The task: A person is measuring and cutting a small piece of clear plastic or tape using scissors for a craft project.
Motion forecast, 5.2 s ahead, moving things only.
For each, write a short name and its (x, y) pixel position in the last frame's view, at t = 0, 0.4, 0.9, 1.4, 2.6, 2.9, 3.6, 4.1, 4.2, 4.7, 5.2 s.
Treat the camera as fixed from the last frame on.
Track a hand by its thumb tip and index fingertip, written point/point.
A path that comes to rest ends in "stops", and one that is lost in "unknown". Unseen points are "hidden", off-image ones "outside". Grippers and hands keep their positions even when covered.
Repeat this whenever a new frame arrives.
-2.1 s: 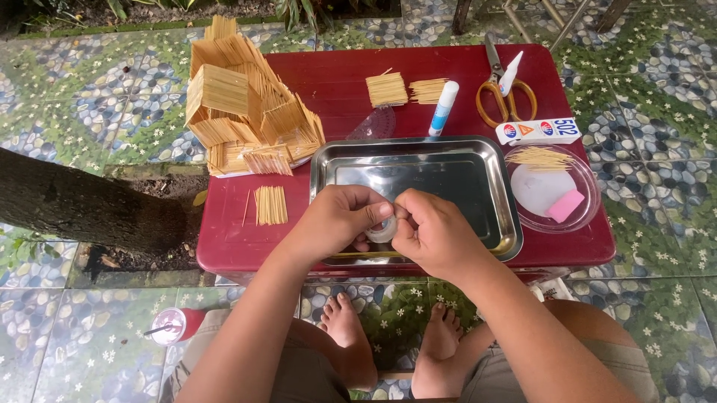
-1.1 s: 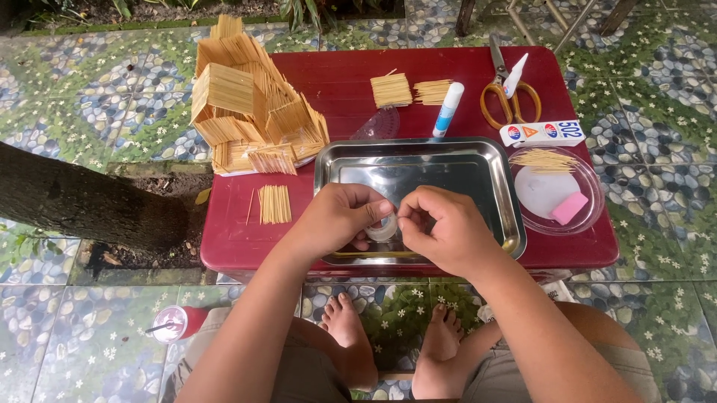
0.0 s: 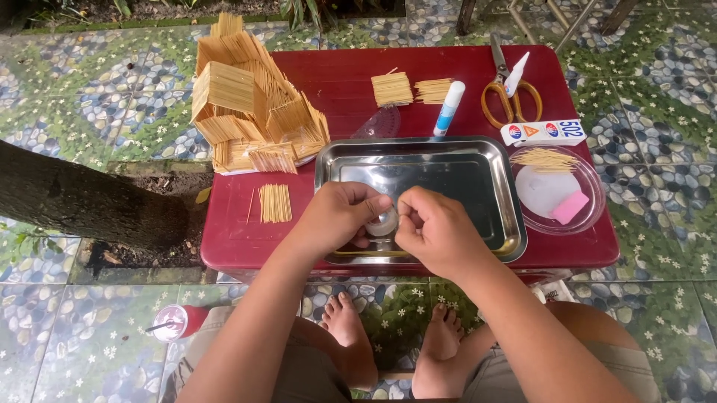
small roll of clear tape: (382, 223) (379, 219) (378, 211) (394, 220) (397, 227) (398, 230) (398, 229) (397, 216) (396, 209) (399, 205) (396, 214)
left hand: (387, 201)/(382, 213) (382, 194)/(379, 208) (379, 189)/(376, 206) (378, 201)/(378, 212) (409, 235)/(410, 183) (412, 232)/(409, 194) (410, 229)/(409, 191) (407, 225)/(407, 171) (405, 212)/(398, 153) (385, 183)/(383, 157) (383, 188)/(387, 191)
right hand: (400, 218)/(404, 224) (402, 209)/(397, 211) (406, 203)/(401, 209) (411, 204)/(415, 218) (421, 203)/(428, 216) (422, 203)/(429, 217) (425, 203)/(432, 207) (441, 188)/(437, 192) (431, 203)/(422, 198) (398, 230)/(397, 192) (400, 238)/(397, 204)

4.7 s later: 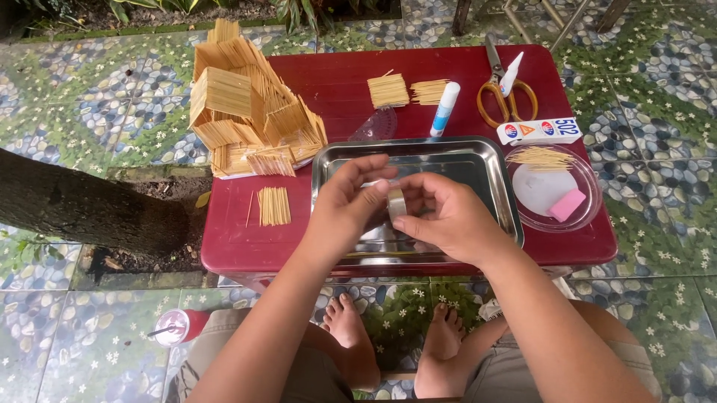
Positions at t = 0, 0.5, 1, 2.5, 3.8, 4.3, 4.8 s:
small roll of clear tape: (397, 205) (394, 214) (394, 216) (394, 216) (391, 214) (383, 214) (387, 208)
left hand: (381, 182)/(379, 157) (380, 188)/(385, 190) (385, 193)/(385, 194) (385, 196)/(384, 200) (381, 181)/(385, 192) (385, 186)/(381, 195) (383, 191)/(381, 192)
right hand: (395, 229)/(394, 192) (398, 238)/(395, 203) (398, 241)/(396, 209) (396, 241)/(398, 202) (396, 232)/(402, 225) (414, 207)/(413, 198) (530, 106)/(532, 100)

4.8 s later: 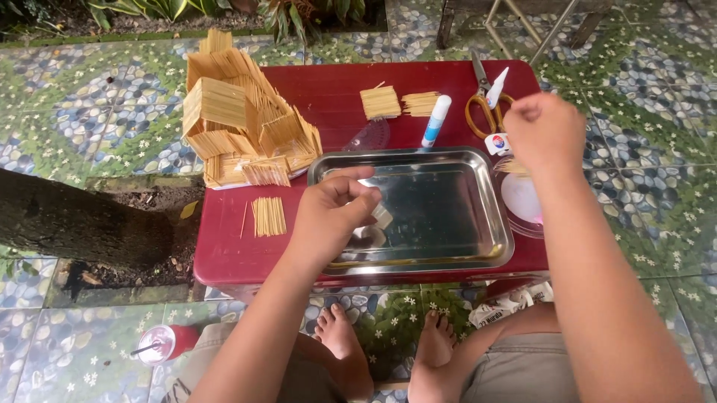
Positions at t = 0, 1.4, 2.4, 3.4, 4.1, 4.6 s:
small white super glue bottle: (495, 90) (494, 94) (519, 104) (519, 106) (536, 104) (506, 143)
right hand: (512, 117)/(513, 112) (497, 75)/(500, 87) (516, 113)/(523, 111) (519, 99)/(522, 100) (535, 100)/(540, 103) (502, 147)/(505, 144)

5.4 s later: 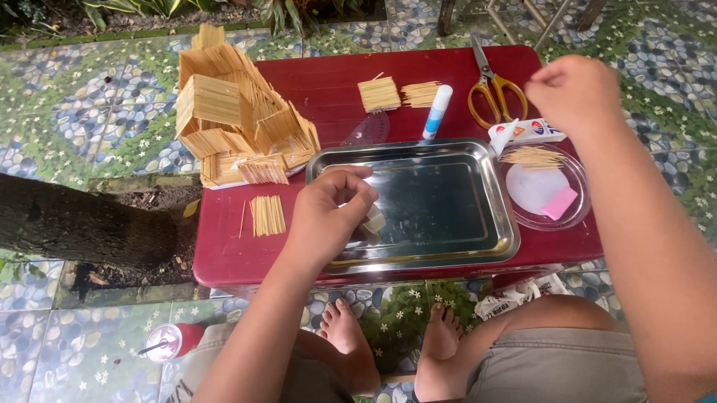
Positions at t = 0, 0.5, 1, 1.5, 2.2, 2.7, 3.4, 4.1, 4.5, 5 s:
small roll of clear tape: (373, 221) (372, 224) (374, 231) (387, 257) (392, 265) (391, 264) (393, 241) (417, 175) (425, 176) (432, 172)
scissors with yellow handles: (490, 79) (485, 77) (575, 20) (524, 241) (481, 239) (475, 239) (499, 216) (470, 163) (476, 169) (490, 161)
left hand: (371, 195)/(367, 205) (366, 187)/(371, 194) (379, 194)/(379, 209) (389, 216)/(391, 222) (393, 222)/(393, 227) (393, 221)/(388, 226) (381, 190)/(376, 197) (338, 161)/(350, 171) (320, 194)/(311, 205) (332, 225)/(344, 220)
right hand: (540, 90)/(539, 82) (488, 95)/(511, 97) (564, 37)/(601, 41) (548, 270)/(561, 258) (503, 253)/(508, 256) (503, 254)/(506, 258) (451, 270)/(469, 253) (401, 197)/(432, 183) (416, 200)/(443, 186) (425, 191)/(453, 179)

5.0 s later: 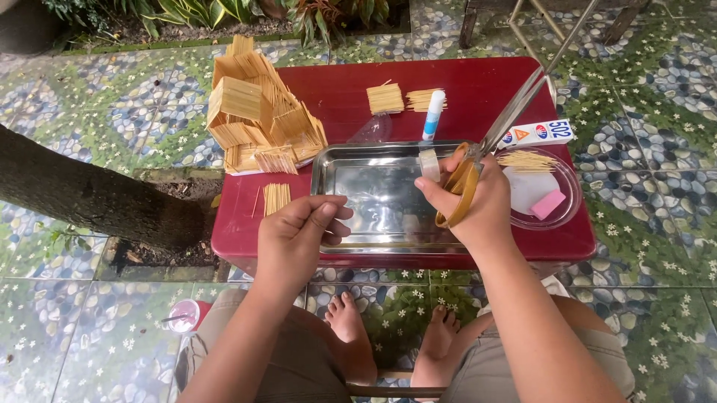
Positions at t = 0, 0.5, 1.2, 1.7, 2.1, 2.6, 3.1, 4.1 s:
small roll of clear tape: (429, 166) (432, 166) (431, 167) (432, 164) (432, 161) (424, 170) (407, 183) (402, 194)
scissors with yellow handles: (478, 154) (479, 157) (478, 157) (478, 152) (479, 150) (470, 163) (451, 179) (426, 183)
left hand: (330, 205)/(343, 202) (272, 214)/(278, 208) (299, 252)/(288, 245) (330, 273)/(320, 258) (354, 286)/(353, 272) (357, 193)/(364, 181) (377, 166)/(377, 166) (374, 180)/(378, 190)
right hand: (422, 184)/(448, 173) (427, 185)/(452, 175) (425, 183)/(453, 174) (428, 179)/(455, 172) (426, 177)/(454, 168) (414, 188)/(441, 178) (402, 202)/(425, 190) (412, 201)/(419, 191)

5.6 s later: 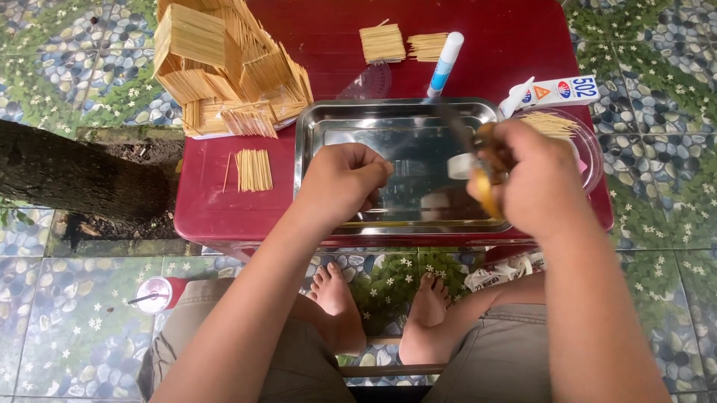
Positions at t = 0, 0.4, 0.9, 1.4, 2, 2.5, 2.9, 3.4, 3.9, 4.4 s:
small roll of clear tape: (462, 167) (488, 171) (498, 178) (493, 187) (489, 187) stops
scissors with yellow handles: (482, 154) (503, 151) (516, 157) (505, 164) (500, 162) (497, 162) (495, 164) (493, 166) stops
left hand: (386, 169)/(383, 183) (395, 184)/(388, 199) (409, 195)/(392, 206) (405, 202)/(389, 204) (399, 205)/(389, 212) (401, 205)/(390, 213) (399, 206)/(390, 212) (403, 205)/(391, 212) (404, 205)/(394, 203) (409, 206)/(395, 201)
right hand: (478, 184)/(481, 136) (512, 184)/(520, 146) (517, 196)/(527, 155) (516, 200)/(519, 161) (511, 196)/(515, 160) (509, 196)/(513, 161) (508, 195)/(513, 161) (509, 196)/(512, 164) (516, 190)/(509, 164) (517, 199)/(509, 168)

